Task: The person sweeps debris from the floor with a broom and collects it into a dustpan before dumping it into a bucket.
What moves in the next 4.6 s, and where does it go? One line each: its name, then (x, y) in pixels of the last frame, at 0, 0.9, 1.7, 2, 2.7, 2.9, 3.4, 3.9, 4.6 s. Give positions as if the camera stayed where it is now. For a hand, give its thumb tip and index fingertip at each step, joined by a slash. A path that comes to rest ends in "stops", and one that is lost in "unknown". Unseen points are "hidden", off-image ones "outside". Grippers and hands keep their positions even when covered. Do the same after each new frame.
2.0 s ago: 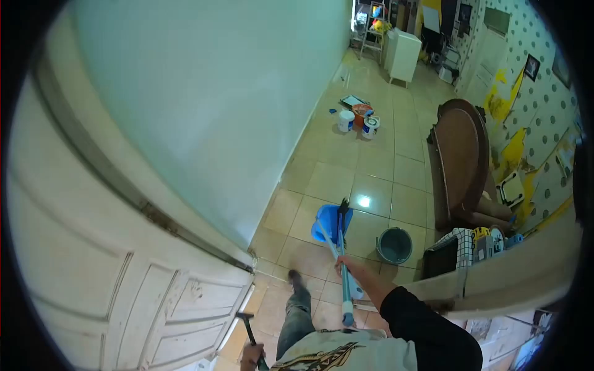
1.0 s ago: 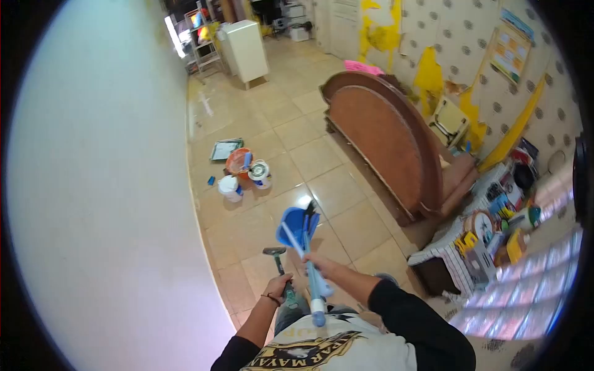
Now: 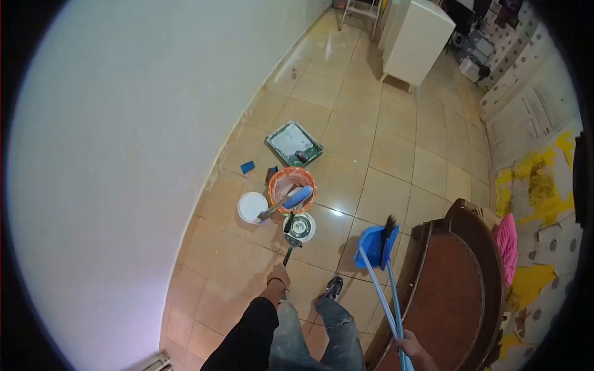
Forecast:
blue broom with black bristles: (390, 271) (370, 213) (363, 209) (373, 179) (393, 82) (390, 61) (372, 23) (375, 13) outside
blue long-handled dustpan: (374, 248) (354, 196) (347, 194) (356, 163) (380, 72) (374, 55) (347, 29) (328, 16) (314, 9)
hammer with dark green handle: (290, 252) (293, 227) (294, 224) (288, 224) hidden hidden hidden hidden hidden
left hand: (287, 279)/(279, 268) (278, 247)/(279, 239) (283, 245)/(278, 235) (327, 262)/(315, 255) (410, 113)/(415, 116) (391, 84)/(395, 88) (344, 36)/(343, 38) (321, 17)/(321, 16) (305, 8)/(305, 7)
right hand: (395, 343)/(394, 340) (386, 284)/(385, 278) (383, 273)/(381, 269) (403, 244)/(398, 244) (406, 111)/(402, 114) (396, 72)/(393, 74) (389, 37)/(392, 39) (381, 24)/(382, 25) outside

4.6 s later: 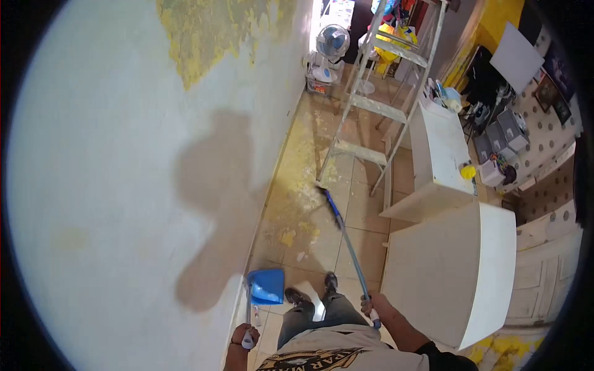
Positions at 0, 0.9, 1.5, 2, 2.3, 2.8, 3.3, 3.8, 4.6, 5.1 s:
blue broom with black bristles: (345, 237) (338, 212) (318, 104) (317, 120) (315, 126) (317, 109) (316, 148) (315, 148) (312, 165) (317, 200)
blue long-handled dustpan: (265, 287) (273, 251) (273, 230) (282, 194) (284, 189) (282, 187) (285, 196) (276, 217) (262, 256) (262, 256)
left hand: (248, 326)/(247, 330) (254, 292)/(254, 295) (259, 271)/(265, 273) (272, 227)/(277, 228) (271, 221)/(275, 221) (272, 233)/(277, 233) (269, 243)/(272, 243) (269, 278)/(274, 278) (266, 310)/(271, 308) (255, 291)/(259, 289)
right hand: (367, 292)/(365, 299) (376, 258)/(378, 264) (324, 143)/(322, 145) (328, 165)/(329, 161) (335, 166)/(338, 168) (319, 142)/(321, 142) (357, 193)/(359, 192) (337, 191)/(338, 189) (351, 206)/(348, 203) (376, 217)/(379, 217)

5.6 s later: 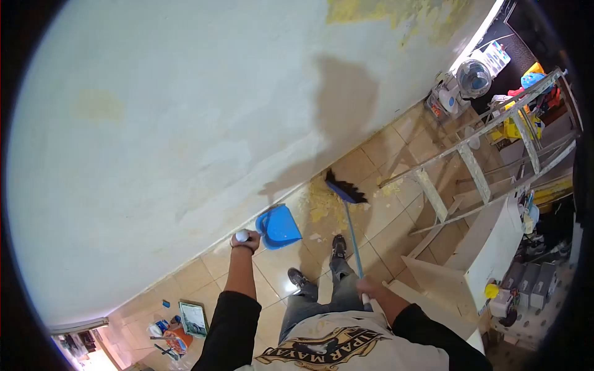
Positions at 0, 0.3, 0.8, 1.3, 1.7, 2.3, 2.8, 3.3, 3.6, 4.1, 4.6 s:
blue broom with black bristles: (350, 223) (317, 250) (303, 266) (407, 247) (417, 215) (346, 263) (322, 259) (326, 234) (297, 261) (286, 280) (332, 254)
blue long-handled dustpan: (278, 227) (272, 232) (270, 238) (280, 246) (294, 249) (281, 250) (268, 255) (258, 265) (256, 266) (252, 272) (261, 267)
left hand: (241, 229)/(240, 232) (238, 220)/(239, 221) (237, 223)/(239, 224) (241, 259)/(246, 259) (239, 267)/(246, 271) (247, 267)/(254, 272) (243, 275)/(248, 278) (238, 287)/(247, 289) (241, 283)/(247, 284) (245, 304)/(247, 306) (253, 323)/(257, 323)
right hand: (362, 292)/(363, 291) (336, 309)/(339, 313) (348, 320)/(348, 323) (410, 303)/(412, 307) (407, 256)/(411, 255) (364, 329)/(369, 326) (376, 324)/(380, 327) (347, 290)/(350, 283) (343, 313)/(347, 306) (366, 332)/(372, 329) (385, 312)/(392, 310)

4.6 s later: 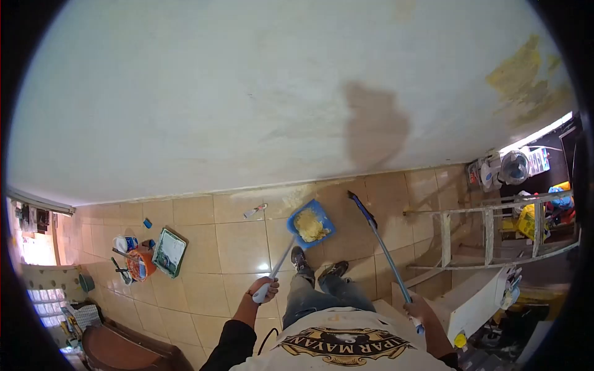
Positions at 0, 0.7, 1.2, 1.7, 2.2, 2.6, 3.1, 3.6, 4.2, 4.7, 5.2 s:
blue broom with black bristles: (380, 240) (304, 224) (358, 221) (365, 234) (365, 243) (425, 230) (430, 224) (419, 219) (398, 231) (310, 267) (309, 240)
blue long-handled dustpan: (310, 225) (264, 256) (258, 256) (292, 237) (307, 232) (320, 230) (335, 235) (341, 239) (321, 239) (288, 245) (270, 250)
left hand: (271, 280)/(276, 281) (237, 309)/(240, 311) (231, 306)/(235, 308) (244, 280)/(250, 283) (262, 259)/(265, 263) (272, 251)/(276, 257) (279, 253)/(284, 260) (282, 253)/(289, 260) (273, 253)/(280, 258) (266, 240)/(267, 246) (251, 260)/(255, 266)
right hand: (405, 308)/(407, 309) (346, 270)/(350, 270) (393, 285)/(396, 292) (400, 296)/(403, 298) (396, 307)/(399, 310) (419, 282)/(418, 286) (408, 260)/(408, 259) (390, 267)/(391, 268) (379, 285)/(382, 284) (331, 324)/(335, 325) (344, 305)/(349, 303)

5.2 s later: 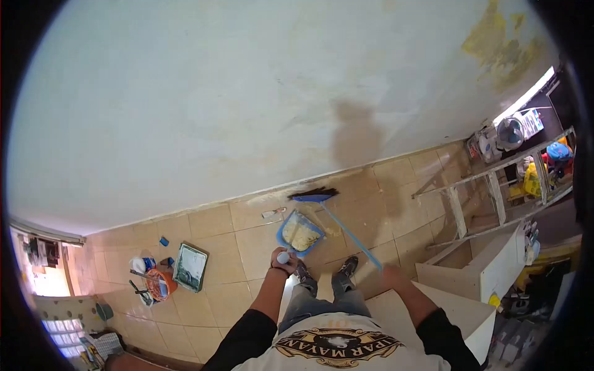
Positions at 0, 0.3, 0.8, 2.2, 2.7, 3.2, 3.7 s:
blue broom with black bristles: (336, 220) (333, 250) (365, 257) (381, 237) (454, 238) (495, 220) (494, 214)
blue long-handled dustpan: (301, 234) (295, 237) (295, 235) (303, 236) (386, 204) (408, 196) (401, 195)
left hand: (284, 247)/(288, 252) (285, 241)/(287, 245) (279, 238)/(280, 244) (266, 276)/(267, 284) (335, 245)/(342, 247) (374, 207)/(376, 212) (370, 192)/(375, 199)
right hand: (381, 276)/(385, 274) (380, 296)/(384, 298) (381, 318)/(382, 316) (415, 294)/(415, 300) (448, 291)/(448, 291) (492, 292)/(492, 297) (481, 270)/(479, 276)

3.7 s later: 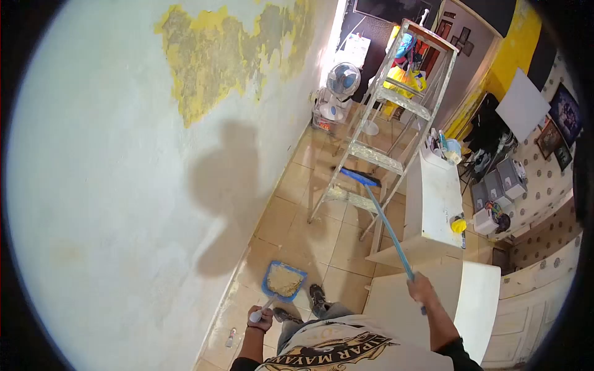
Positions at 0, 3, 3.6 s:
blue broom with black bristles: (382, 217) (363, 216) (338, 270)
blue long-handled dustpan: (283, 281) (312, 263) (294, 273)
left hand: (258, 307)/(267, 308) (284, 297)/(286, 303) (263, 297)/(265, 302)
right hand: (411, 281)/(415, 282) (354, 268)/(356, 268) (352, 332)/(354, 335)

